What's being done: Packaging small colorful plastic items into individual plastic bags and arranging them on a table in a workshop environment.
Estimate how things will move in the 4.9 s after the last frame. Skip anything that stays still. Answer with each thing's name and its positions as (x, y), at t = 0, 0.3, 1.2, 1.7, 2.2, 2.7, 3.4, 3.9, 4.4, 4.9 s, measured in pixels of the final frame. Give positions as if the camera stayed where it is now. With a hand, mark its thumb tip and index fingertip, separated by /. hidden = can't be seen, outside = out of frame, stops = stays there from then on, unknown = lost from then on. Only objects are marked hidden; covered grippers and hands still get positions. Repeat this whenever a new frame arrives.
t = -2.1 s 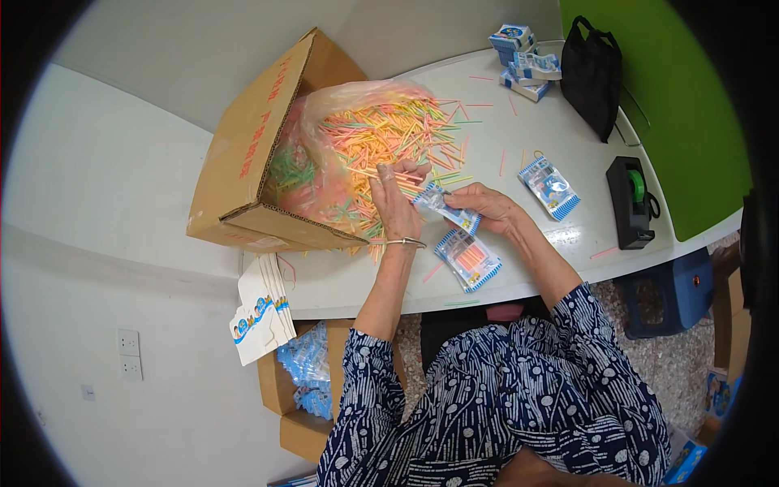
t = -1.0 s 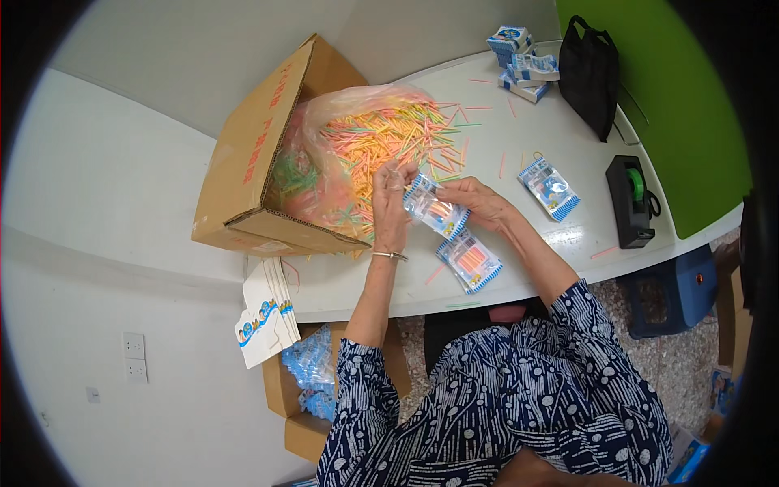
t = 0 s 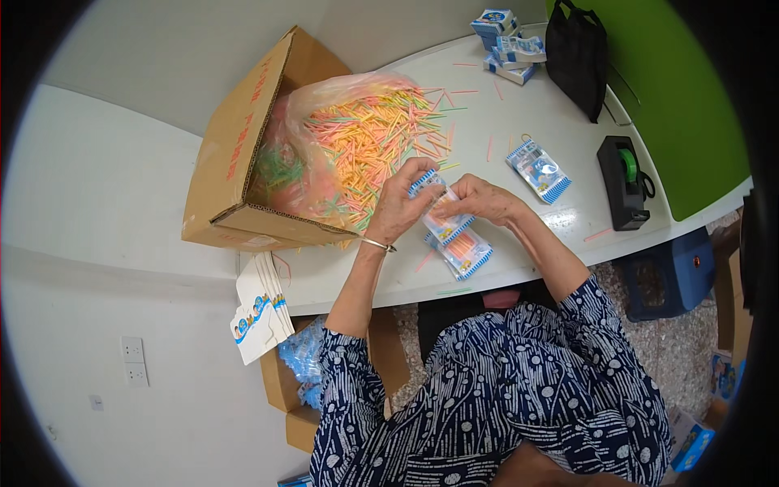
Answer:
blue-edged clear plastic bag: (441, 207) (459, 229) (459, 243) stops
blue-edged clear plastic bag: (538, 170) (538, 170) (503, 171) (468, 194) (456, 186) (457, 185) (440, 146) (410, 141) (405, 156) (428, 178)
bunch of colorful plastic sticks: (442, 213) (461, 233) (459, 242) stops
bunch of colorful plastic sticks: hidden hidden hidden hidden hidden hidden (373, 149) (390, 158) (366, 154) (390, 151)
left hand: (439, 189)/(434, 169) (454, 217)/(450, 197) (480, 172)/(468, 158) (452, 180)/(450, 176) (402, 156)/(391, 142) (391, 144)/(385, 139) (370, 136)/(378, 138) (393, 147)/(393, 146) (343, 140)/(359, 142) (367, 126)/(392, 131)
right hand: (439, 214)/(439, 219) (481, 199)/(486, 191) (517, 167)/(517, 155) (473, 184)/(474, 186) (469, 178)/(472, 188) (468, 179)/(469, 184) (452, 147)/(444, 153) (416, 142)/(408, 143) (417, 153)/(415, 157) (440, 172)/(434, 178)

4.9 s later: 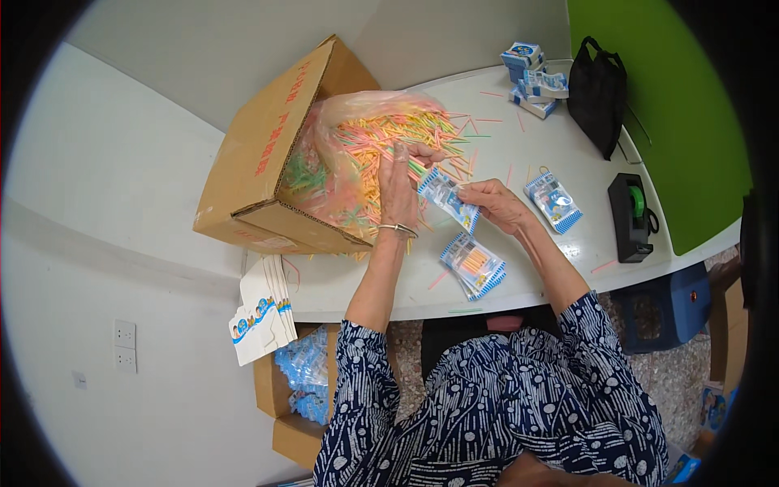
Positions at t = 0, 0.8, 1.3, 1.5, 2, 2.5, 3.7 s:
blue-edged clear plastic bag: (448, 200) (453, 196) (455, 194) (458, 203) (464, 216) (470, 258) (470, 258)
blue-edged clear plastic bag: (553, 202) (553, 202) (553, 202) (553, 202) (553, 202) (553, 202) (527, 195)
bunch of colorful plastic sticks: (415, 169) (451, 193) (460, 201) (462, 209) (469, 220) (470, 259) (470, 259)
left hand: (399, 143)/(421, 150) (427, 163)/(438, 159) (450, 184)/(442, 165) (455, 191)/(450, 172) (464, 205)/(459, 186) (437, 209)/(421, 191) (460, 214)/(458, 164)
right hand: (461, 195)/(454, 200) (467, 192)/(456, 193) (463, 205)/(455, 201) (463, 216)/(456, 212) (474, 227)/(471, 225) (553, 197)/(562, 191) (535, 188)/(537, 199)

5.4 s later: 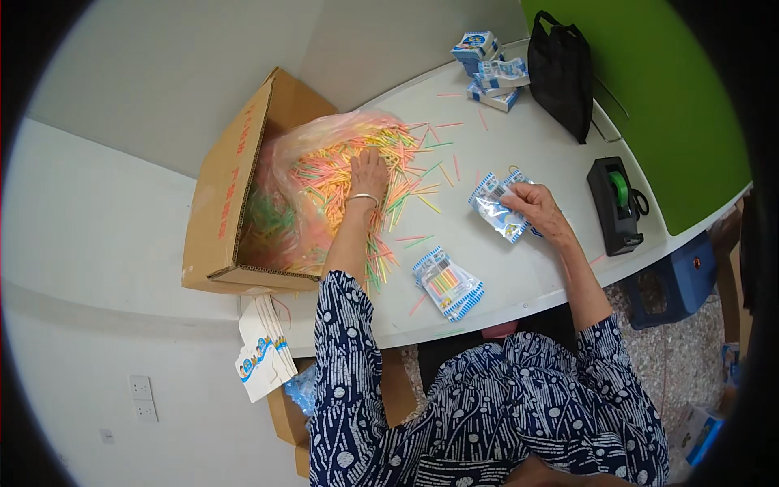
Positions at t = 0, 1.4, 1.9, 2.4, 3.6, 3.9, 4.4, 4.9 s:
blue-edged clear plastic bag: (499, 208) (450, 211) (448, 216) (457, 210) (456, 232) (456, 235) (412, 223) (404, 213)
bunch of pink plastic sticks: hidden (367, 189) (392, 194) (413, 206) (403, 205) (410, 210) (419, 227) (414, 218)
left hand: (379, 171)/(378, 163) (363, 180)/(369, 182) (389, 186)/(399, 185) (414, 198)/(415, 199) (409, 199)/(429, 191) (419, 207)/(439, 197) (397, 205)/(385, 182) (395, 204)/(386, 186)
right hand: (505, 199)/(509, 209) (448, 204)/(454, 212) (448, 211)/(458, 213) (456, 200)/(471, 206) (456, 218)/(459, 232) (454, 220)/(456, 232) (416, 208)/(409, 212) (412, 195)/(401, 198)

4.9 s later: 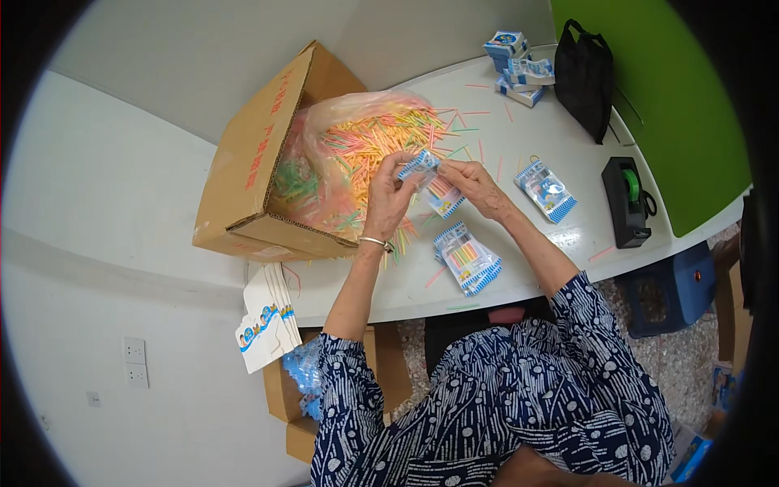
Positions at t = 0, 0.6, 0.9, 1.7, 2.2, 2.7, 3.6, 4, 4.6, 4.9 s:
blue-edged clear plastic bag: (432, 184) (459, 182) (497, 154) (490, 185) (486, 202) (484, 211) (466, 243) (470, 258) stops
blue-edged clear plastic bag: (545, 191) (545, 191) (545, 191) (545, 191) (545, 191) (545, 191) (545, 191) (546, 188) (503, 200) (490, 210)
bunch of pink plastic sticks: (439, 191) (464, 189) (500, 160) (493, 192) (488, 208) (486, 216) (469, 247) (472, 256) stops
left hand: (423, 176)/(416, 159) (452, 172)/(444, 155) (451, 208)/(447, 196) (440, 211)/(442, 205) (432, 165)/(424, 152) (471, 181)/(469, 170) (463, 227)/(454, 211) (472, 233)/(460, 206) (484, 195)/(485, 192) (472, 199)/(471, 196)
right hand: (440, 169)/(428, 172) (467, 189)/(463, 191) (496, 162)/(490, 168) (492, 191)/(491, 201) (488, 202)/(484, 216) (484, 212)/(483, 225) (532, 184)/(543, 171) (550, 186)/(552, 182) (508, 196)/(509, 182) (492, 203)/(492, 204)

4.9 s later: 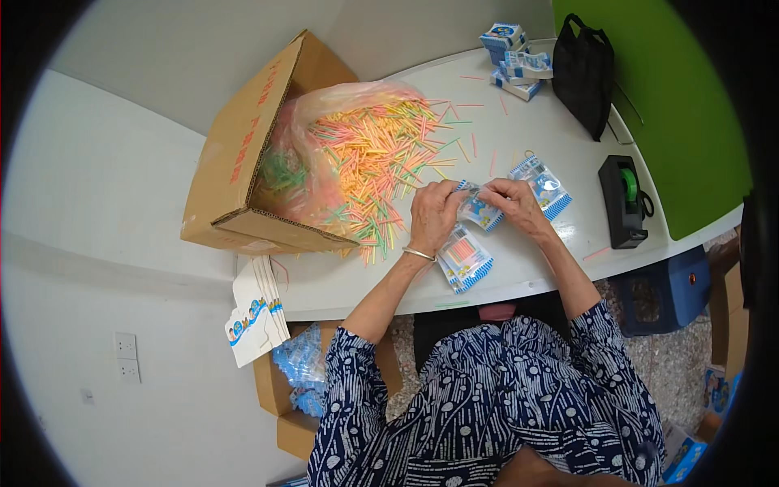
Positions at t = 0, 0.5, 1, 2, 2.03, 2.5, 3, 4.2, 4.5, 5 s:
blue-edged clear plastic bag: (478, 206) (471, 195) (471, 190) (477, 188) (478, 188) (423, 149) (399, 148) (421, 183) (424, 190) (430, 193)
bunch of colorful plastic sticks: hidden hidden hidden (385, 145) (382, 142) (385, 160) (393, 163) (379, 152) (393, 163) (401, 164)
left hand: (462, 193)/(461, 190) (439, 176)/(434, 175) (409, 178)/(395, 165) (392, 145)/(386, 148) (390, 142)/(383, 147) (375, 148)/(385, 148) (376, 156)/(385, 154) (353, 130)/(372, 136) (376, 137)/(401, 142) (377, 145)/(402, 146)
right hand: (483, 197)/(483, 198) (483, 191)/(488, 198) (483, 189)/(487, 195) (486, 187)/(493, 196) (488, 186)/(494, 196) (429, 156)/(420, 160) (405, 152)/(397, 153) (431, 176)/(428, 186) (434, 183)/(429, 191) (439, 187)/(432, 193)

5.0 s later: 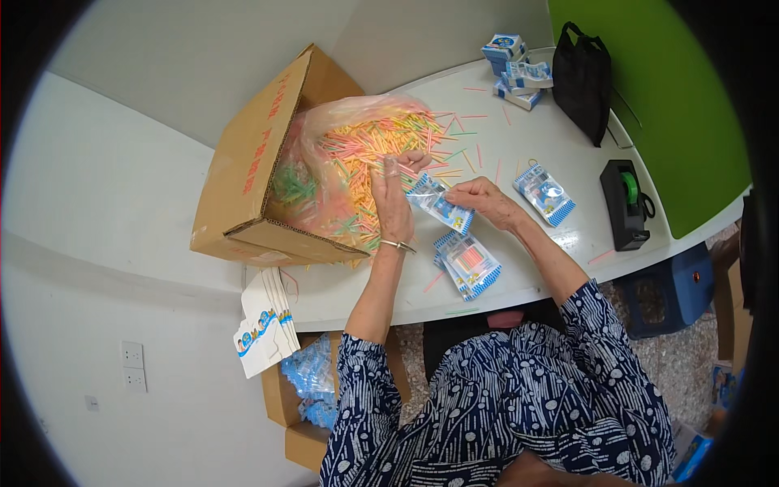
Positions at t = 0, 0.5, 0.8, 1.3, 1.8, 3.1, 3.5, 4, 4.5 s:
blue-edged clear plastic bag: (439, 203) (447, 204) (441, 203) (455, 215) (466, 226) (464, 262) stops
bunch of colorful plastic sticks: (410, 175) (441, 199) (443, 208) (457, 219) (468, 231) (462, 261) stops
left hand: (388, 157)/(411, 157) (418, 175)/(429, 167) (433, 186)/(429, 172) (452, 202)/(448, 181) (464, 216)/(459, 193) (381, 251)/(401, 224) (398, 235)/(415, 211) (406, 227)/(412, 205) (407, 225)/(409, 211)
right hand: (448, 197)/(441, 204) (453, 197)/(444, 202) (452, 197)/(444, 202) (460, 221)/(456, 223) (474, 234)/(473, 234) (543, 184)/(554, 166) (550, 179)/(557, 166) (549, 177)/(554, 173) (553, 172)/(555, 170)

